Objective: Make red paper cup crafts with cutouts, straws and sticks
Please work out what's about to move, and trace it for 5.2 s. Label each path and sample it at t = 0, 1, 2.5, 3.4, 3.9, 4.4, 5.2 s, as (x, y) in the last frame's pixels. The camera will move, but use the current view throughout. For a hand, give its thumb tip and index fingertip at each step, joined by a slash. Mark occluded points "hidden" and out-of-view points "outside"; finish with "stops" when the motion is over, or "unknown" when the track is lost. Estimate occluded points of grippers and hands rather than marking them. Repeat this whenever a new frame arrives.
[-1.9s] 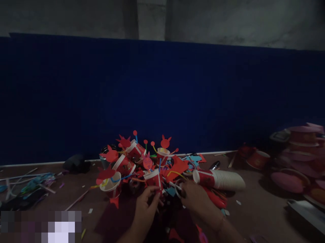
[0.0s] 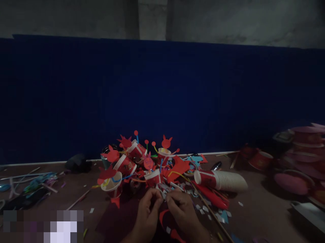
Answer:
left hand: (161, 196)/(160, 201) (155, 189)/(160, 196) (161, 192)/(162, 186) (164, 193)/(164, 193) (167, 195)/(163, 201) (163, 195)/(162, 199) (162, 195)/(163, 200)
right hand: (168, 195)/(171, 211) (166, 194)/(165, 197) (167, 189)/(166, 194) (168, 190)/(169, 191) (166, 190)/(167, 195) (167, 190)/(165, 191) (170, 187)/(168, 191)

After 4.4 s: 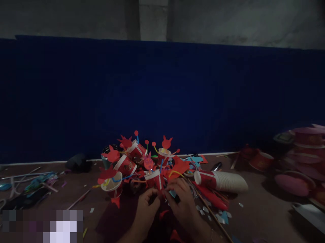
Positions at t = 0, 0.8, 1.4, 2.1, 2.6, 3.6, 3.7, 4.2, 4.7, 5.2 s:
red paper cup decorated with cutouts and straws: (154, 181) (154, 181) (154, 181) (154, 181) (160, 188) (166, 194) (166, 194) (166, 194) (167, 194) (164, 192)
left hand: (163, 195)/(161, 200) (162, 195)/(163, 200) (160, 192)/(156, 203) (157, 187)/(144, 178) (163, 196)/(149, 181) (168, 205)/(158, 183) (168, 204)/(157, 183) (168, 205)/(157, 183) (170, 205)/(160, 185) (165, 202)/(152, 182)
right hand: (167, 191)/(165, 192) (170, 187)/(168, 192) (167, 193)/(163, 195) (171, 180)/(173, 184) (183, 172)/(182, 174) (180, 173)/(179, 174) (180, 173)/(179, 173) (180, 176)/(179, 178) (181, 174)/(180, 181) (180, 173)/(181, 179)

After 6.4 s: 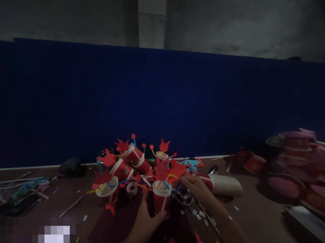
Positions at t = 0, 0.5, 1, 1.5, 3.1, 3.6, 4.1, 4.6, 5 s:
red paper cup decorated with cutouts and straws: (162, 198) (155, 192) (154, 187) (155, 187) (153, 186) (153, 186) (153, 191) stops
thin roll of clear tape: (183, 195) (183, 195) (179, 192) (167, 195) (162, 193) (163, 194) (175, 211) (177, 215) (177, 215)
left hand: (163, 210)/(153, 189) (158, 200)/(147, 188) (152, 195)/(146, 203) (156, 206)/(158, 188) (156, 201)/(158, 208) (155, 202)/(157, 207) (143, 188)/(144, 187) (146, 188)/(145, 188) (148, 188)/(143, 186)
right hand: (179, 177)/(174, 185) (179, 181)/(178, 186) (180, 195)/(179, 197) (167, 197)/(162, 200) (163, 203)/(165, 217) (163, 201)/(169, 215) (178, 220)/(174, 220) outside/(134, 217) (162, 204)/(157, 205)

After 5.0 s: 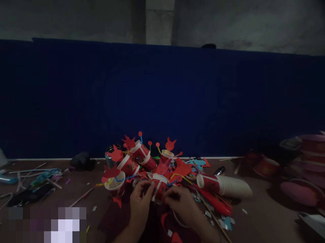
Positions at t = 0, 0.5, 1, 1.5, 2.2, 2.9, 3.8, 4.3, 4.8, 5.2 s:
left hand: (154, 185)/(149, 182) (162, 190)/(153, 185) (160, 191)/(153, 185) (164, 193)/(157, 186) (162, 192)/(162, 198) (163, 196)/(162, 205) (160, 191)/(161, 199) (162, 194)/(164, 201) (162, 196)/(165, 202) (158, 191)/(160, 198)
right hand: (167, 201)/(163, 201) (165, 190)/(163, 192) (166, 192)/(162, 192) (169, 193)/(164, 192) (167, 192)/(164, 191) (166, 190)/(168, 199) (168, 187)/(166, 189) (167, 193)/(163, 195) (168, 192)/(164, 197) (172, 195)/(172, 202)

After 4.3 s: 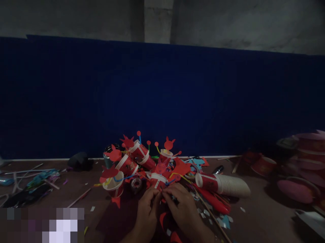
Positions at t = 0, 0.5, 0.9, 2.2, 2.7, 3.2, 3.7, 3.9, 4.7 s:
red paper cup decorated with cutouts and straws: (158, 184) (158, 184) (158, 185) (158, 186) (162, 189) (167, 194) (169, 196) (169, 196) (163, 189)
left hand: (161, 194)/(163, 200) (161, 196)/(164, 202) (157, 191)/(159, 197) (154, 188)/(147, 181) (162, 200)/(158, 178) (164, 211)/(165, 182) (163, 213)/(166, 183) (163, 213)/(166, 183) unknown
right hand: (166, 192)/(162, 195) (167, 192)/(163, 196) (171, 195)/(171, 202) (172, 181)/(173, 185) (178, 176)/(175, 174) (168, 167)/(163, 165) (166, 167)/(162, 166) (166, 168)/(163, 167) (171, 175)/(171, 182)

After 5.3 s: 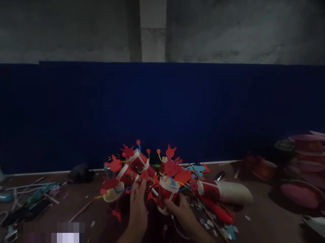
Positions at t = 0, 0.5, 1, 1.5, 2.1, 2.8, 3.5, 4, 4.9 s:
red paper cup decorated with cutouts and straws: (167, 195) (167, 198) (164, 205) (164, 204) (160, 199) (166, 208) (168, 211) (171, 202) (173, 200)
left hand: (144, 183)/(145, 178) (148, 177)/(146, 179) (153, 179)/(152, 183) (153, 178)/(152, 182) (149, 178)/(144, 175) (161, 186)/(157, 179) (162, 188)/(163, 188) (165, 187)/(162, 176) (164, 188)/(164, 187)
right hand: (164, 199)/(164, 192) (165, 202)/(165, 191) (162, 213)/(161, 195) (163, 214)/(161, 196) (176, 188)/(173, 181) (173, 187)/(170, 189) (174, 189)/(174, 193) (179, 180)/(179, 183) (182, 179)/(180, 180)

